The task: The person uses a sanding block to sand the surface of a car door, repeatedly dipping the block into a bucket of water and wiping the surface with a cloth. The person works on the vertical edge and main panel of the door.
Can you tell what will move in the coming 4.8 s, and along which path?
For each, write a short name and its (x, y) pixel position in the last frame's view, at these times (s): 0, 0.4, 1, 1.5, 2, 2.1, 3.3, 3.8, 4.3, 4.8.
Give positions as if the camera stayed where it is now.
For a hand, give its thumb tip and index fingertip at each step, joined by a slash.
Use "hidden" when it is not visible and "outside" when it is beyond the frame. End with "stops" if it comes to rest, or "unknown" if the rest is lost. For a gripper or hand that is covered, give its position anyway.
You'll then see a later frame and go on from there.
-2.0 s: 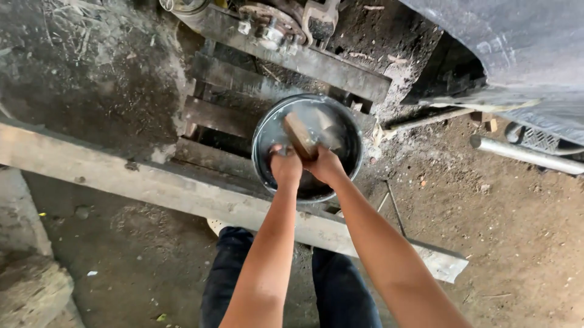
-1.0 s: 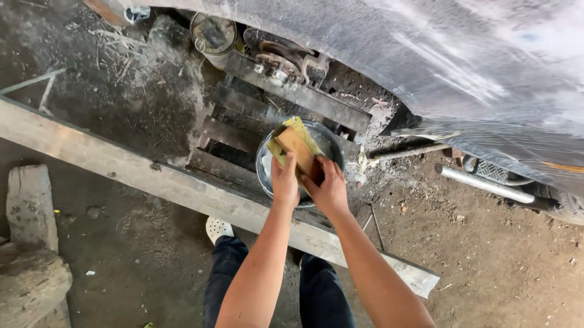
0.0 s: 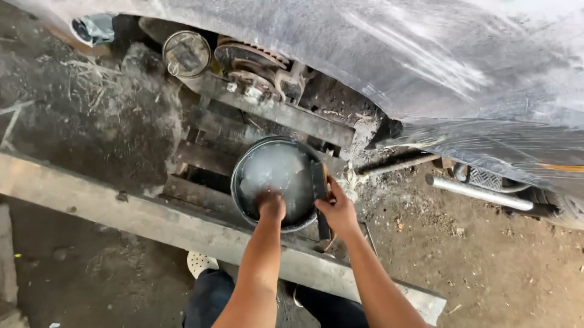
wooden sanding block with black sandpaper: (321, 196) (327, 226) (328, 243) (50, 236) outside outside hidden hidden hidden hidden
white cloth rag: hidden (289, 198) (360, 284) (22, 236) hidden hidden hidden hidden hidden hidden
left hand: (277, 193)/(275, 182) (296, 195)/(288, 189) (268, 263)/(269, 246) outside/(55, 191) unknown
right hand: (317, 199)/(330, 173) (325, 220)/(334, 196) (367, 193)/(344, 181) outside/(54, 127) outside outside unknown

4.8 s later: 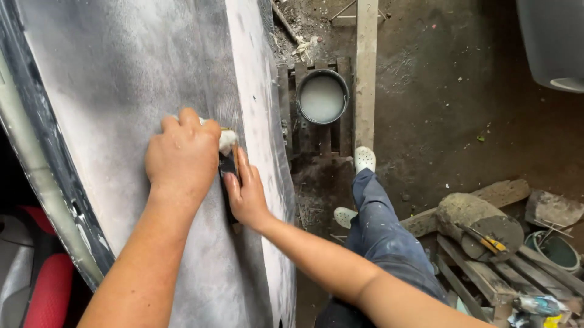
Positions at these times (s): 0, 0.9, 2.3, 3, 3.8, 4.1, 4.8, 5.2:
wooden sanding block with black sandpaper: (232, 173) (225, 103) (217, 69) (223, 2) outside (222, 24) (215, 42) (217, 32)
white cloth rag: (222, 138) (219, 123) outside outside outside outside outside outside
left hand: (209, 138)/(207, 138) (208, 132)/(206, 132) (158, 3)/outside (145, 6)/(160, 9) (144, 9)/outside (144, 6)/outside outside outside
right hand: (228, 169)/(241, 141) (228, 110)/(237, 86) (211, 81)/(219, 34) (216, 3)/outside (224, 14)/outside (218, 31)/outside (212, 49)/outside (215, 47)/outside

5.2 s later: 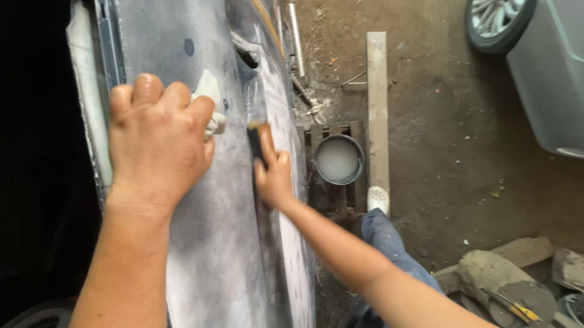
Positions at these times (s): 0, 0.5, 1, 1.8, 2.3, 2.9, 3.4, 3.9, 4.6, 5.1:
wooden sanding block with black sandpaper: (261, 157) (267, 121) (259, 155) (258, 187) (260, 226) (273, 149) (261, 190) (258, 215) (256, 168) (262, 219)
white cloth rag: (209, 102) (227, 143) (229, 148) (237, 196) (240, 197) (245, 195) (247, 197) (241, 192) (233, 185) hidden
left hand: (201, 130)/(201, 113) (220, 147)/(213, 139) (220, 162)/(211, 148) (233, 210)/(226, 203) (241, 209)/(230, 193) (244, 204)/(235, 195) (242, 205)/(235, 198) (232, 193)/(233, 194) (217, 180)/(215, 187) (230, 181)/(225, 178)
right hand: (258, 165)/(264, 134) (262, 126)/(274, 98) (260, 161)/(271, 142) (260, 184)/(264, 165) (259, 226)/(270, 200) (269, 151)/(280, 134) (265, 194)/(274, 171) (253, 211)/(259, 189) (254, 162)/(261, 141) (258, 202)/(264, 177)

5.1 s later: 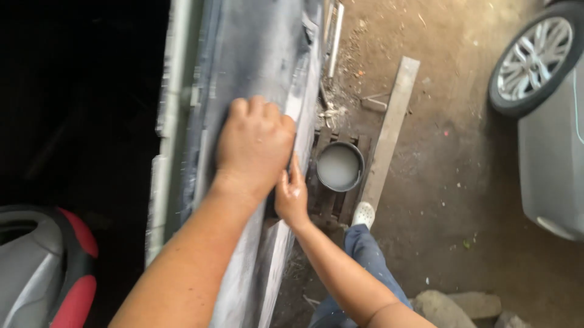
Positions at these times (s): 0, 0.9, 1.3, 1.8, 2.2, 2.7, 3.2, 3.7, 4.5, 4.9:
wooden sanding block with black sandpaper: (279, 187) (301, 101) (300, 110) (300, 107) (303, 111) (280, 186) (279, 185) (300, 138) (298, 140) (292, 153)
white cloth rag: hidden hidden hidden (291, 148) (290, 151) (287, 156) (286, 158) (287, 160) (289, 162) (282, 164)
left hand: (283, 132)/(277, 129) (274, 141)/(274, 146) (275, 138)/(274, 142) (282, 139)/(278, 145) (267, 140)/(264, 147) (280, 161)/(272, 158) (284, 160)/(272, 157) (288, 165)/(274, 158) (292, 168)/(283, 158) (285, 171)/(274, 160)
right hand: (281, 169)/(294, 148) (299, 100)/(307, 87) (296, 110)/(303, 99) (302, 110)/(303, 96) (300, 112)/(299, 105) (282, 176)/(299, 156) (281, 179)/(295, 161) (299, 137)/(311, 124) (296, 139)/(304, 126) (290, 153)/(302, 138)

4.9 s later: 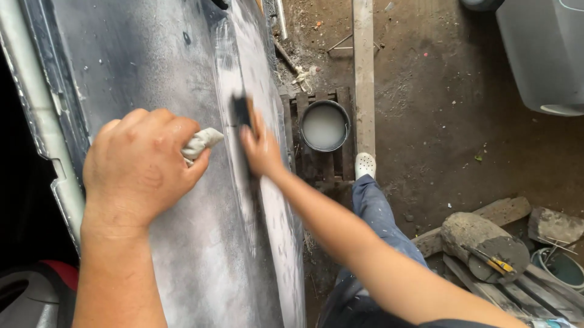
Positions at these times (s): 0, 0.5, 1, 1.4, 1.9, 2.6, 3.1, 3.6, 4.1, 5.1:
wooden sanding block with black sandpaper: (245, 129) (246, 115) (234, 147) (232, 124) (232, 98) (236, 108) (244, 57) (241, 90) (246, 184) (252, 182)
white cloth rag: (201, 144) (200, 143) (199, 146) (200, 144) (204, 138) (210, 141) (209, 145) (206, 133) (158, 231) (196, 247)
left hand: (207, 149)/(189, 142) (202, 147)/(188, 141) (205, 148)/(188, 142) (207, 151)/(190, 140) (208, 143)/(195, 132) (216, 146)/(203, 131) (214, 151)/(203, 135) (211, 138)/(200, 121) (216, 199)/(212, 204) (231, 268)/(211, 265)
right hand: (242, 130)/(252, 110) (242, 118)/(255, 97) (236, 140)/(244, 116) (234, 123)/(244, 102) (231, 97)/(240, 74) (233, 108)/(241, 83) (236, 55)/(253, 37) (239, 91)/(250, 76) (242, 180)/(250, 147) (251, 182)/(263, 158)

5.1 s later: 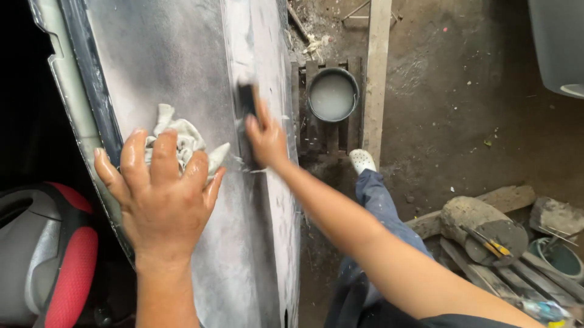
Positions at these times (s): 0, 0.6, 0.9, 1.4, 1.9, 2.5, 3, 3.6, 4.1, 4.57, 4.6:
wooden sanding block with black sandpaper: (249, 120) (249, 148) (262, 124) (258, 143) (252, 206) (260, 157) (261, 144) (253, 219) (252, 174) (257, 138) (261, 128)
white cloth rag: (185, 146) (198, 151) (202, 151) stops
left hand: (219, 175)/(198, 165) (206, 176)/(201, 170) (208, 173)/(204, 168) (213, 174)/(208, 166) (214, 170)/(206, 163) (209, 181)/(205, 172) (203, 178)/(202, 171) (215, 176)/(206, 172) stops
right hand: (248, 118)/(262, 98) (250, 152)/(260, 129) (258, 122)/(272, 104) (257, 143)/(265, 124) (252, 200)/(263, 175) (257, 155)/(267, 134) (255, 155)/(267, 135) (251, 208)/(261, 180) (252, 170)/(261, 146) (255, 150)/(262, 131) (257, 137)/(263, 121)

